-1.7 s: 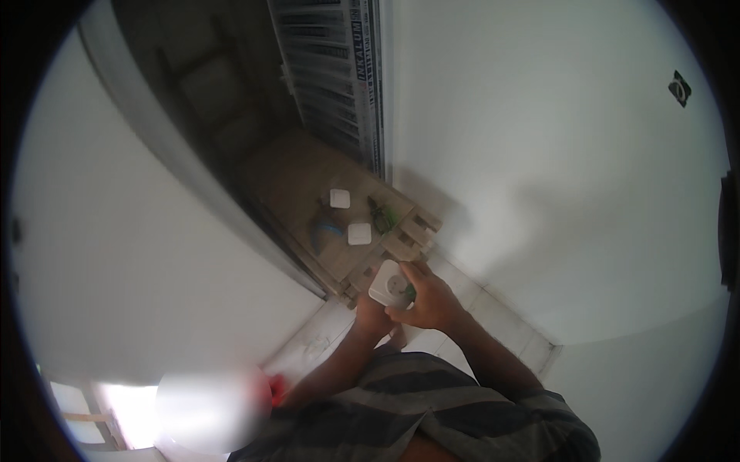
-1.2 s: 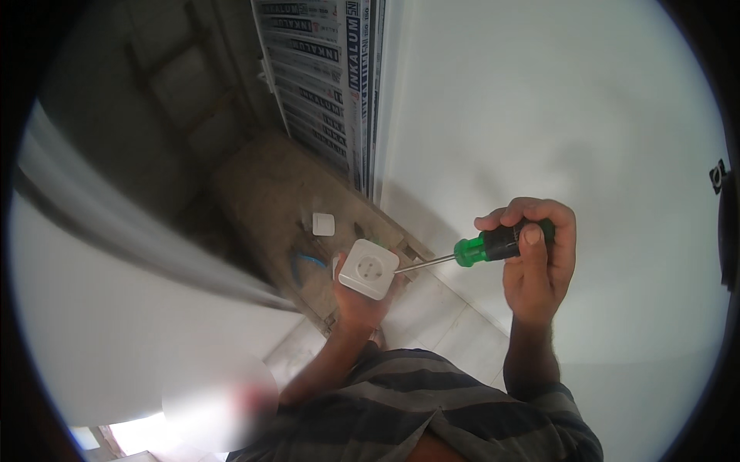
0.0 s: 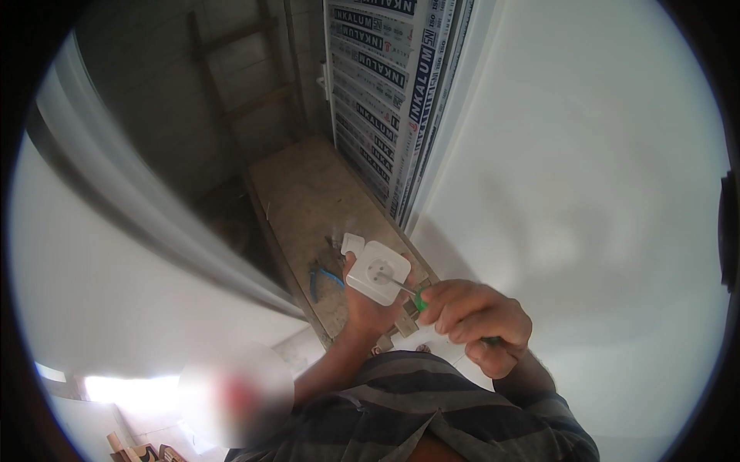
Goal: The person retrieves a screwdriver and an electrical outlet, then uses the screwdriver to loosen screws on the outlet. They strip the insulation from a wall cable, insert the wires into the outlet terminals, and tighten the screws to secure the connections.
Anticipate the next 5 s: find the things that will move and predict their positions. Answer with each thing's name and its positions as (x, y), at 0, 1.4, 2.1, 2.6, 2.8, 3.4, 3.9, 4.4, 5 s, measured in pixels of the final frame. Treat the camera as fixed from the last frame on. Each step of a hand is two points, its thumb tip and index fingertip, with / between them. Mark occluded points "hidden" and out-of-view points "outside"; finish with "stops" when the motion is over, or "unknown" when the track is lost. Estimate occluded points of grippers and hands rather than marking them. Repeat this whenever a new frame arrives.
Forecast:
green and black screwdriver: (425, 301) (428, 236) (422, 230) (422, 220) (422, 223) (422, 214) (427, 214) (428, 213) (429, 234)
right hand: (468, 338)/(454, 332) (455, 224)/(445, 191) (443, 221)/(436, 194) (439, 213)/(432, 181) (446, 209)/(435, 181) (437, 213)/(431, 178) (438, 211)/(437, 175) (437, 206)/(436, 172) (409, 246)/(415, 207)

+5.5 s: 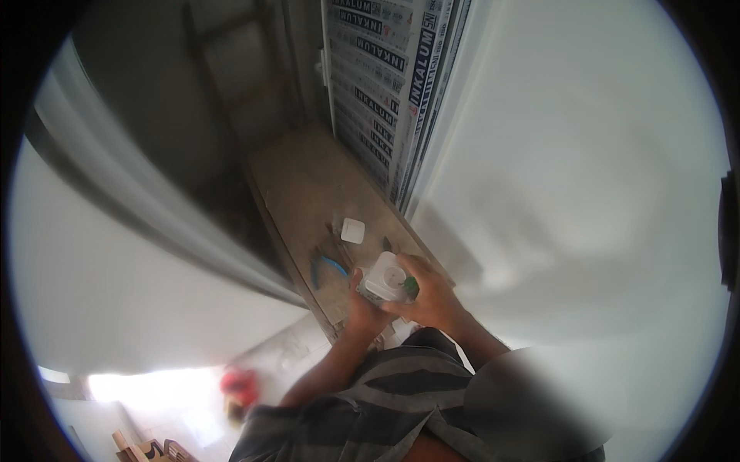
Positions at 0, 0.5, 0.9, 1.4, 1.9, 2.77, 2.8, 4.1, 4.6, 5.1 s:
green and black screwdriver: (412, 286) (421, 259) (421, 254) (422, 249) (421, 293) (367, 359) (367, 360) (366, 373) (363, 373) (364, 366)
white outlet faceplate with round socket: (390, 277) (410, 251) (370, 253) stops
metal-framed outlet mechanism: (372, 292) (373, 342) (374, 336) (330, 295) (283, 306) (264, 340) (264, 340) (257, 358) (259, 353) (263, 345)
left hand: (361, 271)/(388, 266) (369, 332)/(376, 329) (359, 324)/(373, 322) (301, 289)/(325, 274) (253, 294)/(273, 278) (233, 324)/(258, 304) (232, 323)/(256, 303) (228, 350)/(251, 317) (237, 351)/(253, 313) (238, 338)/(265, 311)
right hand: (390, 304)/(403, 253) (411, 272)/(415, 238) (372, 272)/(373, 243) (411, 226)/(417, 221) (440, 314)/(425, 280) (384, 379)/(371, 351) (383, 379)/(370, 351) (390, 373)/(363, 364) (382, 385)/(367, 365) (379, 376)/(366, 354)

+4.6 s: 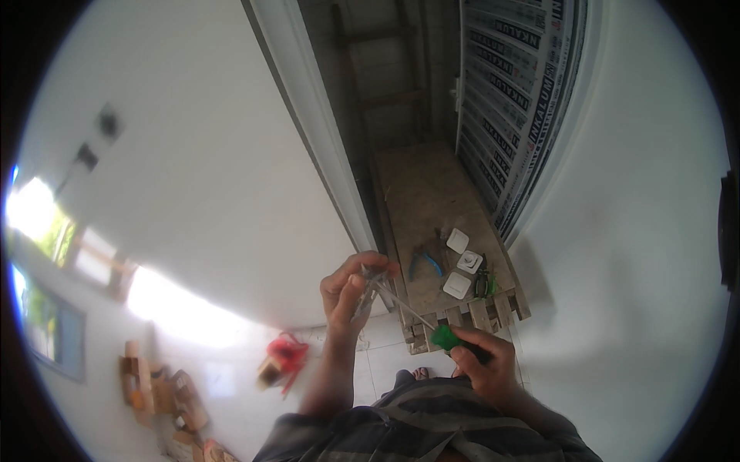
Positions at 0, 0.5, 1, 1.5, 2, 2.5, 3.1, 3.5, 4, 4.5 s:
green and black screwdriver: (445, 337) (446, 334) (449, 343) (450, 346) (454, 346) (457, 346) (456, 346) (437, 362) stops
metal-framed outlet mechanism: (372, 289) (373, 288) (380, 294) (381, 297) (382, 299) (383, 302) (378, 302) (364, 302) (369, 303) (373, 301)
left hand: (358, 280)/(379, 258) (358, 274)/(385, 264) (362, 275)/(390, 269) (362, 278)/(390, 277) (363, 279)/(390, 279) (361, 282)/(389, 283) (352, 279)/(383, 280) (331, 272)/(367, 275) (336, 287)/(376, 279) (341, 283)/(386, 276)
right hand: (456, 352)/(450, 332) (455, 345)/(451, 325) (456, 358)/(449, 337) (458, 364)/(453, 344) (464, 360)/(459, 340) (471, 358)/(462, 339) (462, 367)/(462, 338) (448, 384)/(447, 353) (456, 376)/(439, 364) (449, 383)/(436, 363)

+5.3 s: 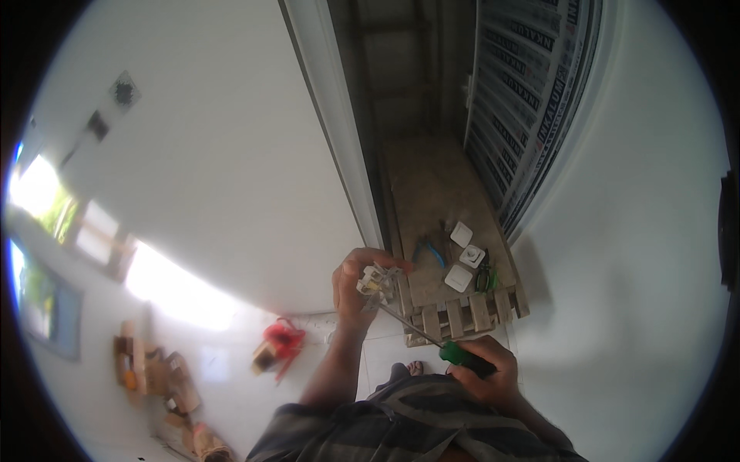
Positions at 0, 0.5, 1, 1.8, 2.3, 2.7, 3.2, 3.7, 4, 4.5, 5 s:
metal-framed outlet mechanism: (378, 284) (393, 292) (400, 299) (392, 289) (386, 284) (390, 284) (390, 284) (393, 290) stops
left hand: (343, 261)/(389, 263) (366, 268)/(406, 273) (383, 286)/(411, 284) (378, 269)/(406, 266) (367, 264)/(392, 265) (379, 268)/(396, 267) (375, 266)/(403, 266) (381, 273)/(403, 266) (380, 273)/(403, 270) stops
right hand: (459, 366)/(458, 343) (464, 365)/(463, 341) (480, 347)/(451, 365) (455, 364)/(453, 347) (465, 346)/(439, 347) (455, 353)/(443, 340) (448, 362)/(449, 341) (448, 365)/(454, 343) (452, 369)/(458, 339) (452, 371)/(460, 350) (457, 368)/(463, 343)

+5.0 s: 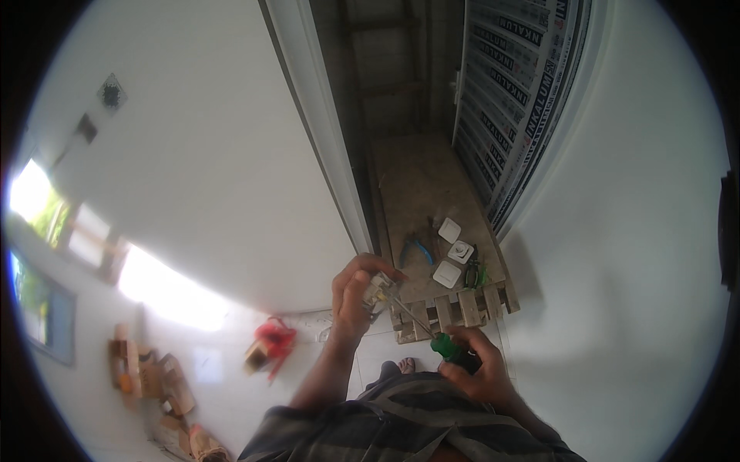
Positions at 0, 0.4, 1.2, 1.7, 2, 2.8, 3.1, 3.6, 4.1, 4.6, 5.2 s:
green and black screwdriver: (443, 344) (447, 350) (436, 359) (438, 361) (446, 353) (442, 358) (443, 356) (444, 359) (457, 346) (501, 297) (480, 240)
metal-framed outlet mechanism: (379, 293) (371, 288) (381, 291) (392, 291) (397, 298) (394, 300) (395, 301) (398, 302) (401, 285) (424, 306) (410, 293)
left hand: (362, 271)/(391, 272) (352, 269)/(382, 267) (369, 275)/(387, 273) (377, 278)/(400, 273) (380, 277)/(403, 275) (379, 280)/(406, 279) (381, 278)/(403, 279) (383, 282)/(404, 280) (395, 270)/(406, 266) (415, 293)/(423, 296) (403, 288)/(402, 289)
right hand: (444, 365)/(450, 340) (441, 369)/(446, 349) (442, 368)/(432, 363) (449, 360)/(436, 362) (443, 368)/(450, 352) (436, 378)/(445, 352) (438, 377)/(446, 356) (439, 373)/(444, 349) (452, 357)/(460, 342) (493, 301)/(501, 299) (472, 245)/(480, 237)

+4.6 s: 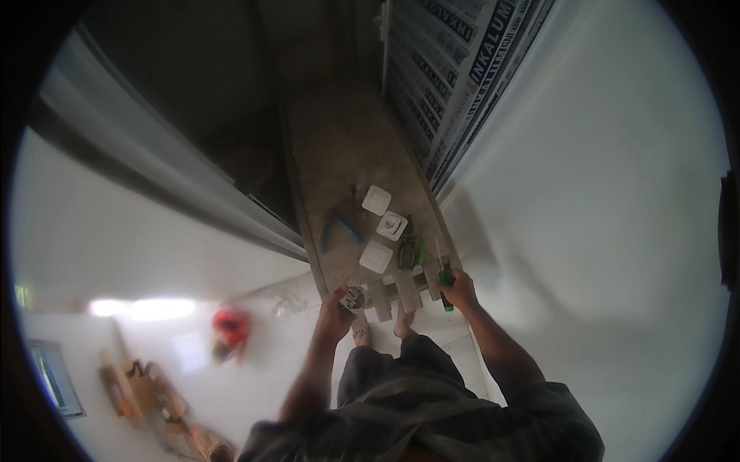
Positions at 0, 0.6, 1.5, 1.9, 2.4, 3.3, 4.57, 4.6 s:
green and black screwdriver: (445, 277) (418, 202) (411, 207) (411, 207) hidden hidden hidden hidden
metal-framed outlet mechanism: (353, 299) (341, 276) (346, 268) hidden hidden hidden hidden hidden
blue-handled pliers: (339, 228) (339, 228) (339, 228) hidden hidden (499, 392) (491, 409) (489, 410)
left hand: (341, 287)/(351, 286) (332, 272)/(332, 270) (324, 246)/(316, 245) (318, 234)/(315, 227) (391, 240)/(385, 226) unknown
right hand: (435, 282)/(445, 276) (410, 208)/(419, 197) (434, 211)/(438, 207) (460, 294)/(460, 294) (408, 280)/(419, 263) (495, 404)/(495, 397) (485, 418)/(486, 415) (485, 419)/(486, 416)

